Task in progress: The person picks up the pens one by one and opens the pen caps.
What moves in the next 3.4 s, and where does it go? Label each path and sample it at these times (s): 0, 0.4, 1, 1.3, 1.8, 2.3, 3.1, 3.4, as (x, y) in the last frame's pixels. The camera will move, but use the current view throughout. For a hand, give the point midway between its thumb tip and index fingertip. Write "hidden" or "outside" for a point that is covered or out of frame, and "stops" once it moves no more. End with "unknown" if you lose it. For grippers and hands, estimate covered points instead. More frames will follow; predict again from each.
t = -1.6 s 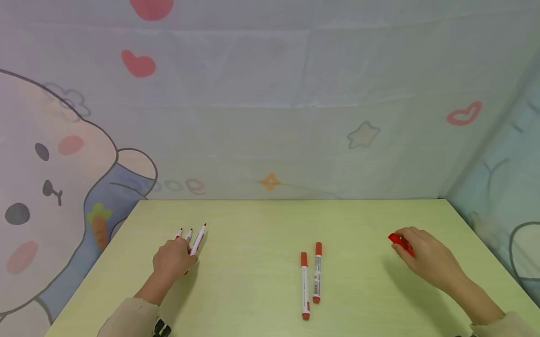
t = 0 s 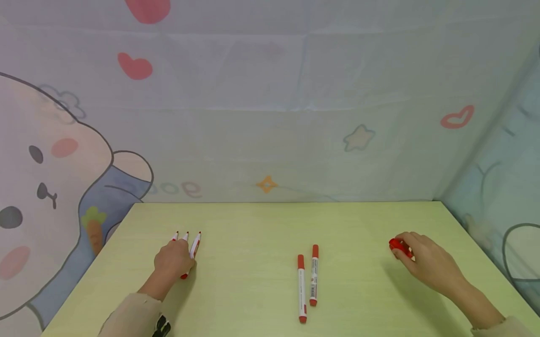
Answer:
red pen cap: (397, 244) (396, 245) (396, 245) (397, 245) (406, 243) (415, 239) (424, 237) hidden
left hand: (191, 253) (189, 254) (190, 254) (190, 253) (191, 249) (190, 247) (188, 237) unknown
right hand: (384, 244) (383, 245) (383, 245) (384, 245) (393, 243) (401, 239) (409, 235) unknown

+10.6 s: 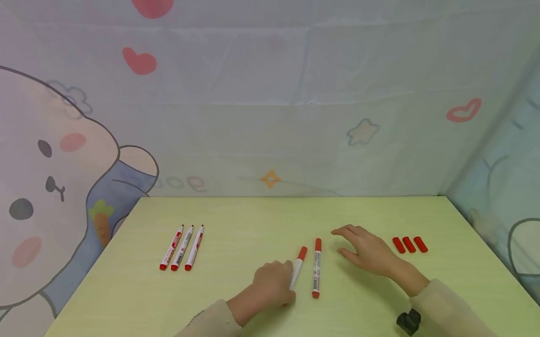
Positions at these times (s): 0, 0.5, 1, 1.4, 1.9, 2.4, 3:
white marker pen with red end: (294, 278) (288, 273) (281, 266) (286, 261) (289, 264) (288, 259) hidden
red pen cap: (302, 253) (301, 251) (302, 249) (311, 249) (319, 255) (318, 255) hidden
left hand: (286, 281) (279, 276) (275, 263) (275, 258) (280, 259) (279, 256) unknown
right hand: (330, 238) (324, 239) (321, 240) (314, 244) (309, 251) (310, 254) unknown

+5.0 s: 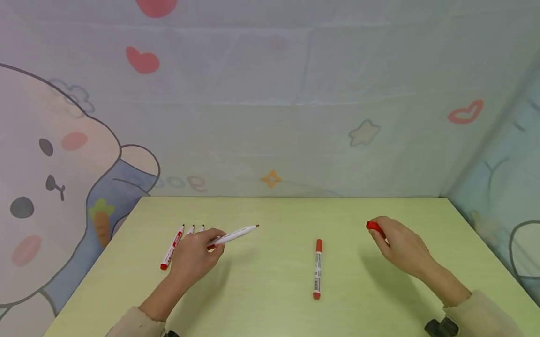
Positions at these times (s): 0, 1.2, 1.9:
white marker pen with red end: (231, 236) (229, 234) (218, 232)

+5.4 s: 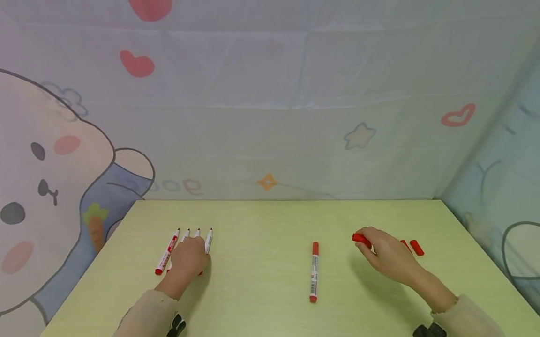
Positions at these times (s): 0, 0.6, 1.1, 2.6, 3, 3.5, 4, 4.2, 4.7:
red pen cap: (360, 239) (360, 240) (361, 240) (372, 234) (385, 229) (407, 225) (423, 226) (429, 227) (435, 235)
left hand: (205, 249) (206, 249) (206, 248) (212, 241) (221, 240) (227, 240) (234, 245) (237, 246) (242, 248)
right hand: (349, 239) (349, 240) (349, 240) (362, 233) (375, 229) (394, 223) (409, 223) (414, 225) (423, 234)

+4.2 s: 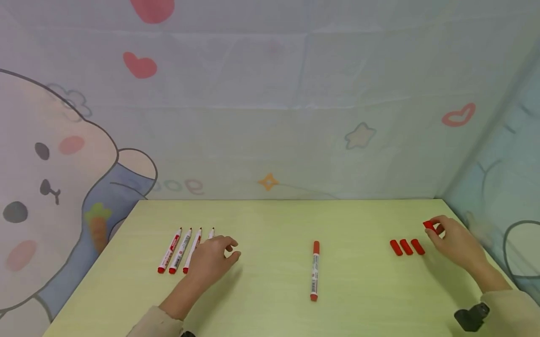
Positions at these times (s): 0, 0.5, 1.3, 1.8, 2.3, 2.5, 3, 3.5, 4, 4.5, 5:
red pen cap: (429, 226) (436, 234) (431, 243) stops
left hand: (238, 245) (243, 247) (256, 250) (259, 251) (260, 250) (263, 251) (272, 253) (279, 258) (288, 259) (298, 258) (307, 260)
right hand: (415, 224) (424, 233) (421, 240) (419, 240) (419, 239) (421, 238) (418, 233) (396, 225) (379, 223) (367, 227) (354, 232)

